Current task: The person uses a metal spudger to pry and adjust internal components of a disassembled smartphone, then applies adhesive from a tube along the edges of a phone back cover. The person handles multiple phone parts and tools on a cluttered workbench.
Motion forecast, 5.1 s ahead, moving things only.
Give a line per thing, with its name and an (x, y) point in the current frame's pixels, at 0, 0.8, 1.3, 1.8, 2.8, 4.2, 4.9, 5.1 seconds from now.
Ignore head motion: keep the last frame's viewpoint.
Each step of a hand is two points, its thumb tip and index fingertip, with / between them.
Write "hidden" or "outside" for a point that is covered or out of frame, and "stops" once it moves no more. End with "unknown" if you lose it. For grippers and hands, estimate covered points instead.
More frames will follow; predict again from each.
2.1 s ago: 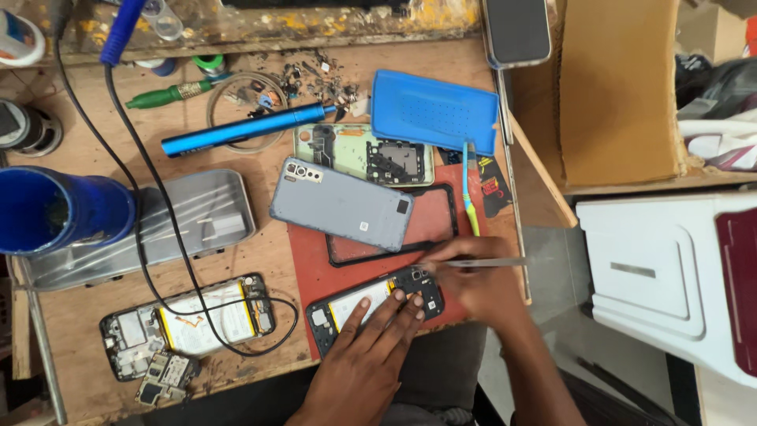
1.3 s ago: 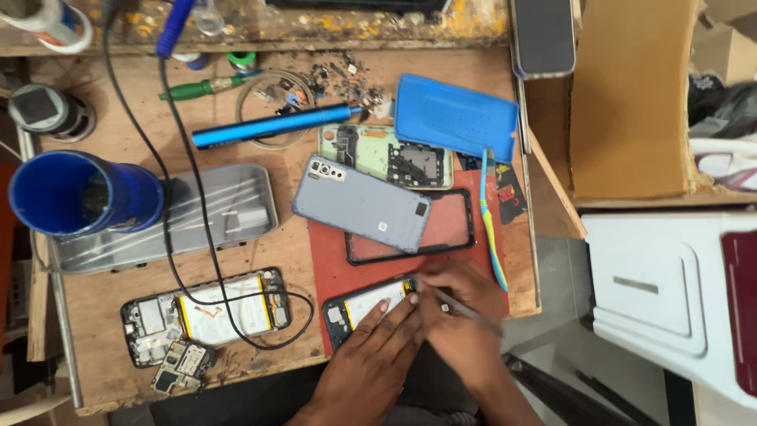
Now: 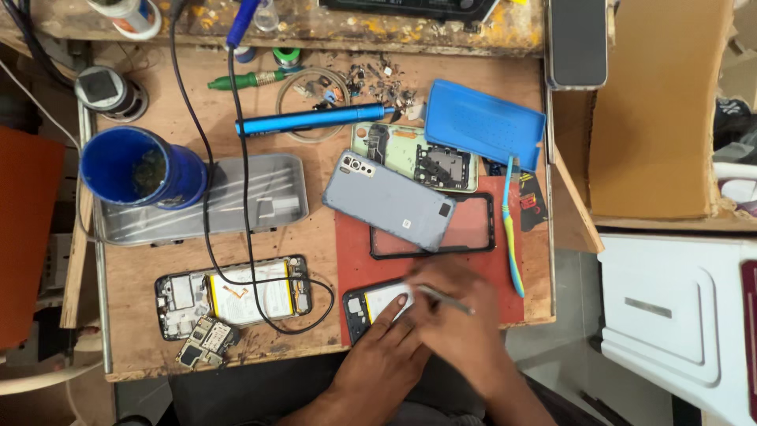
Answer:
metal tweezers: (441, 297) (393, 339) (391, 331) (440, 314) (409, 339) (408, 338) (421, 327) (426, 326)
left hand: (405, 380)/(424, 339) (403, 375)/(421, 346) (392, 379)/(403, 355) (382, 421)/(398, 403) (361, 357)/(339, 285) (360, 357)/(338, 285) (353, 353)/(351, 330) (365, 376)/(351, 371)
right hand: (403, 284)/(407, 279) (371, 339)/(367, 338) (362, 314)/(356, 310) (377, 326)/(377, 315) (372, 346)/(374, 339) (370, 337)/(374, 333) (380, 330)/(382, 329) (387, 331)/(389, 330)

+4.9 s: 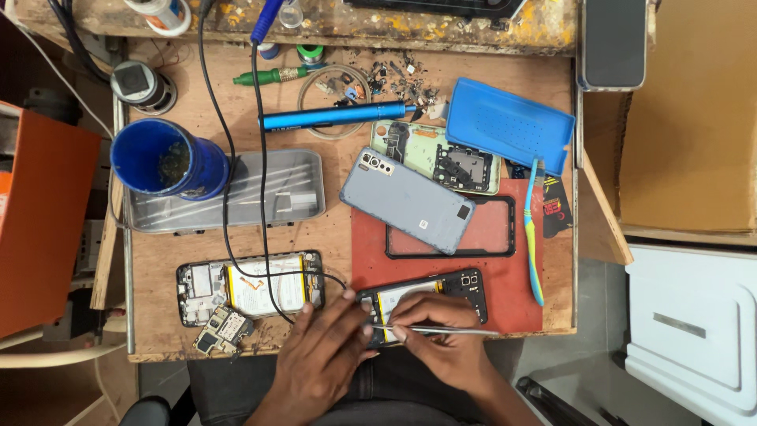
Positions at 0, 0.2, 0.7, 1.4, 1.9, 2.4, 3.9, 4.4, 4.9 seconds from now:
metal tweezers: (438, 330) (443, 330) (423, 339) (423, 338) (423, 345) (425, 339) hidden (498, 326) (483, 347)
left hand: (368, 351)/(367, 328) (378, 374)/(365, 368) (372, 354)/(351, 298) (369, 352)/(351, 301) (369, 351)/(352, 302) (368, 354)/(356, 312) (378, 349)/(362, 283) (385, 353)/(362, 287) (390, 349)/(363, 288)
right hand: (396, 330)/(398, 329) (403, 332)/(405, 331) (386, 334)/(389, 330) (386, 339)/(388, 334) (385, 338)/(392, 338) (385, 336)/(390, 333) (379, 310)/(382, 303) (466, 288)/(471, 292) (474, 302)/(480, 298)

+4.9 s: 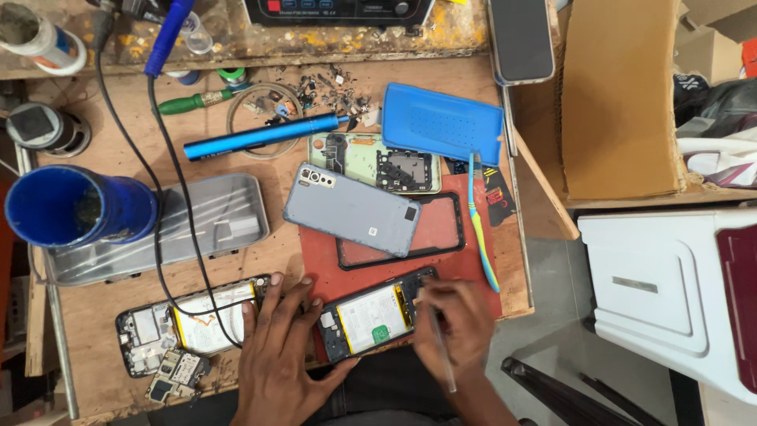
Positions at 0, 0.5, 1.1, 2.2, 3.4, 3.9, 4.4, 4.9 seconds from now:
opened black Oppo smartphone: (380, 314) (381, 316) (380, 315) (379, 313) (380, 312) (380, 314) (389, 313) (392, 324)
metal tweezers: (439, 340) (462, 332) (464, 327) (475, 303) (474, 305) (489, 290) (482, 284) (504, 325)
left hand: (353, 360)/(317, 303) (349, 363)/(318, 303) (348, 364)/(318, 307) (349, 364)/(319, 306) (350, 361)/(320, 304) (350, 363)/(318, 305) (375, 368)/(345, 282) (390, 352)/(361, 304)
right hand: (427, 297)/(430, 293) (431, 286)/(436, 290) (428, 282)/(429, 285) (437, 282)/(441, 282) (434, 280)/(439, 284) (446, 269)/(447, 280) (438, 271)/(439, 284) (477, 288)/(462, 263)

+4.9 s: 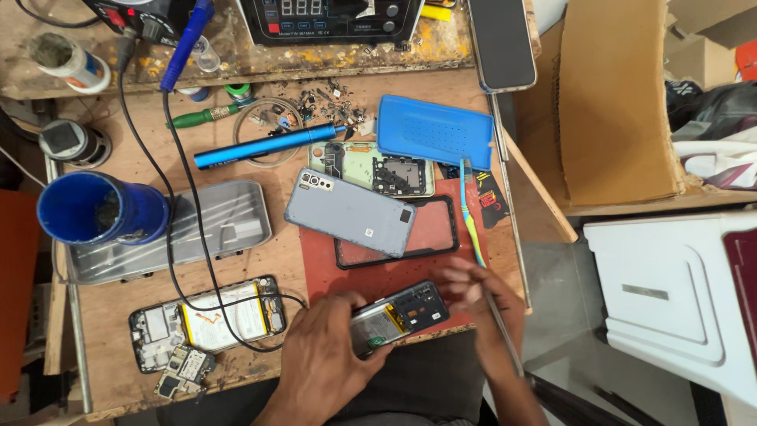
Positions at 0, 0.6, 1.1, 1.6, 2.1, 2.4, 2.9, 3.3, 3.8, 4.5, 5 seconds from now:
opened black Oppo smartphone: (388, 317) (417, 335) (424, 338) (425, 344) (431, 357) (432, 359) (434, 356) (430, 351) (427, 363) (404, 311) (402, 306)
metal tweezers: (499, 321) (492, 359) (490, 363) (490, 368) (504, 369) (509, 369) (510, 370) (503, 362) (491, 360) (418, 314) (442, 328)
left hand: (388, 346)/(359, 299) (376, 306)/(378, 282) (374, 302)/(375, 289) (371, 317)/(354, 309) (348, 289)/(346, 302) (380, 329)/(381, 271) (371, 305)/(381, 296) (374, 317)/(375, 304) (350, 339)/(343, 337) (308, 320)/(298, 318) (346, 350)/(347, 330)
right hand: (471, 284)/(458, 262) (437, 323)/(430, 300) (443, 340)/(445, 312) (438, 343)/(444, 314) (448, 343)/(445, 314) (455, 345)/(444, 315) (455, 340)/(447, 310) (450, 341)/(452, 311) (457, 351)/(466, 317) (391, 311)/(376, 281) (405, 315)/(401, 289)

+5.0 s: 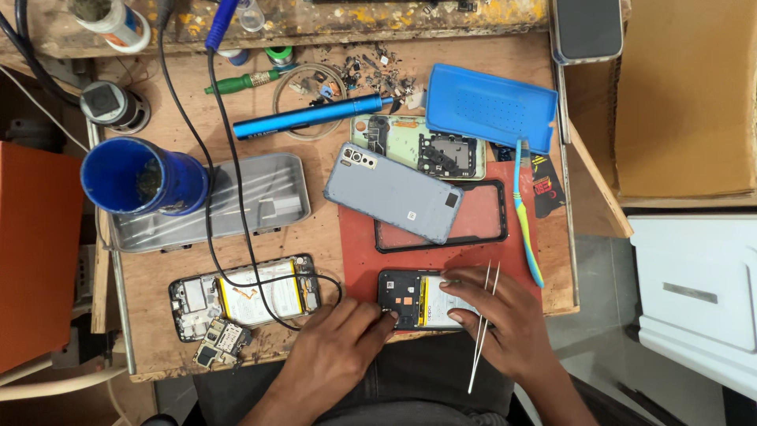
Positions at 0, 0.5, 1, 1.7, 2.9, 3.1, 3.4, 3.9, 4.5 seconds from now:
metal tweezers: (483, 327) (561, 317) (483, 281) stops
gray-blue phone back cover: (394, 193) (394, 193) (394, 193) (375, 250) (377, 307) (422, 321) (386, 279) (489, 316) (416, 262)
red and white adhesive tube: hidden hidden hidden outside outside outside outside (571, 213) (431, 193)
small white tube cap: hidden hidden hidden hidden hidden hidden outside outside (513, 271)
left hand: (385, 341)/(387, 322) (378, 346)/(358, 350) (374, 352)/(370, 339) (387, 315)/(379, 286) (387, 307)/(384, 261) (428, 317)/(429, 262) (429, 276)/(412, 201) (496, 340)/(505, 284) (413, 259)/(419, 211)
right hand: (449, 312)/(446, 285) (516, 295)/(528, 286) (476, 258)/(489, 240) (446, 254)/(447, 257) outside outside outside (572, 247)/(585, 175) (500, 251)/(491, 255)

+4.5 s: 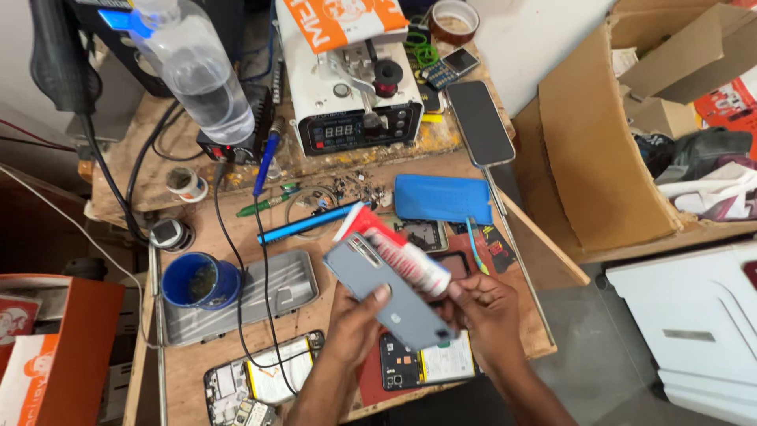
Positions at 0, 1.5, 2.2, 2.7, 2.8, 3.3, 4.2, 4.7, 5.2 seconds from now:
gray-blue phone back cover: (388, 292) (382, 293) (359, 287) (378, 293) (395, 302) (371, 281) (397, 304) stops
red and white adhesive tube: (397, 253) (401, 277) (380, 266) (397, 276) (426, 289) (604, 235) (438, 359) stops
small white tube cap: (459, 292) (453, 301) (464, 294) (443, 276) (441, 276) (431, 271) stops
left hand: (385, 290)/(386, 260) (380, 285)/(385, 255) (358, 278)/(365, 252) (378, 287)/(386, 260) (397, 298)/(405, 267) (382, 293)/(383, 265) (402, 319)/(402, 271) (402, 322)/(402, 274) (406, 325)/(411, 275)
right hand: (456, 286)/(450, 291) (451, 303)/(446, 289) (461, 294)/(465, 294) (450, 285)/(440, 249) (445, 296)/(433, 255) (555, 265)/(548, 218) (410, 394)/(418, 306) stops

